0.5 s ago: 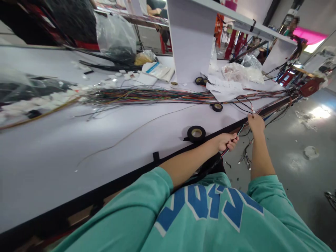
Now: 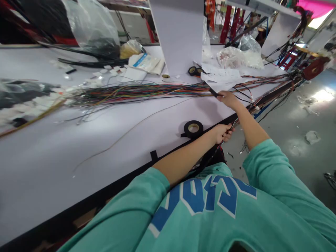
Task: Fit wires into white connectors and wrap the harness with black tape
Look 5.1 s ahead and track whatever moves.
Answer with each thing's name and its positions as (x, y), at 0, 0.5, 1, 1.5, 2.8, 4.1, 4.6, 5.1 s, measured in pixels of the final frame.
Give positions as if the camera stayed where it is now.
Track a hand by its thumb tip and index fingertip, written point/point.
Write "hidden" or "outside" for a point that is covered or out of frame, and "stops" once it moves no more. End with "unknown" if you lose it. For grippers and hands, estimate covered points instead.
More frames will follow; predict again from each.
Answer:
thin black tape roll: (214, 93) (240, 131) (238, 130) (230, 120) hidden (293, 143) hidden hidden
black-taped wire harness: (233, 126) (232, 128) (233, 128) (236, 123) (237, 118) (279, 152) (291, 147) (259, 140)
left hand: (230, 125)/(233, 130) (230, 117)/(232, 129) (232, 124)/(231, 128) (233, 125)/(234, 126) (235, 119)/(232, 120) (228, 116)/(230, 110) (175, 113)/(170, 109) (175, 114)/(171, 110)
right hand: (218, 100)/(217, 101) (243, 133)/(241, 136) (238, 131)/(235, 131) (233, 126)/(229, 126) (229, 124)/(228, 126) (306, 142)/(298, 139) (303, 164)/(312, 167) (269, 125)/(265, 123)

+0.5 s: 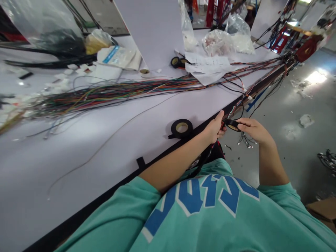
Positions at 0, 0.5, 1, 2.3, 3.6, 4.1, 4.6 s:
thin black tape roll: (233, 125) (231, 124) (222, 114) hidden (288, 134) hidden hidden
black-taped wire harness: (225, 122) (226, 121) (229, 117) (229, 110) (274, 143) (286, 134) (254, 130)
left hand: (222, 111)/(225, 123) (224, 118)/(224, 122) (225, 119)/(226, 120) (227, 112)/(224, 113) (218, 110)/(220, 103) (162, 111)/(156, 107) (162, 113)/(157, 109)
right hand: (237, 126)/(234, 129) (231, 125)/(229, 125) (226, 120)/(222, 120) (221, 118)/(221, 121) (301, 130)/(293, 127) (298, 150)/(307, 152) (264, 115)/(260, 113)

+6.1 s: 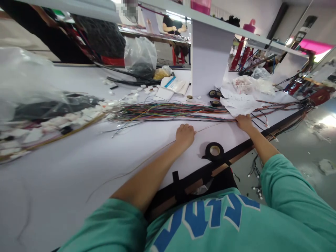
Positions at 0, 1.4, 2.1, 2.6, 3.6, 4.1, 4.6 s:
bundle of multicolored wires: (223, 120) (152, 119) (166, 147) (165, 154) (188, 142) stops
left hand: (193, 131)/(191, 131) (92, 131)/(86, 128) (85, 173)/(89, 165) (139, 175)/(137, 178) unknown
right hand: (238, 122)/(235, 121) (160, 124)/(164, 125) (165, 152)/(166, 148) (168, 159)/(164, 152) (238, 125)/(236, 124) (240, 123)/(237, 124) (239, 123)/(238, 126)

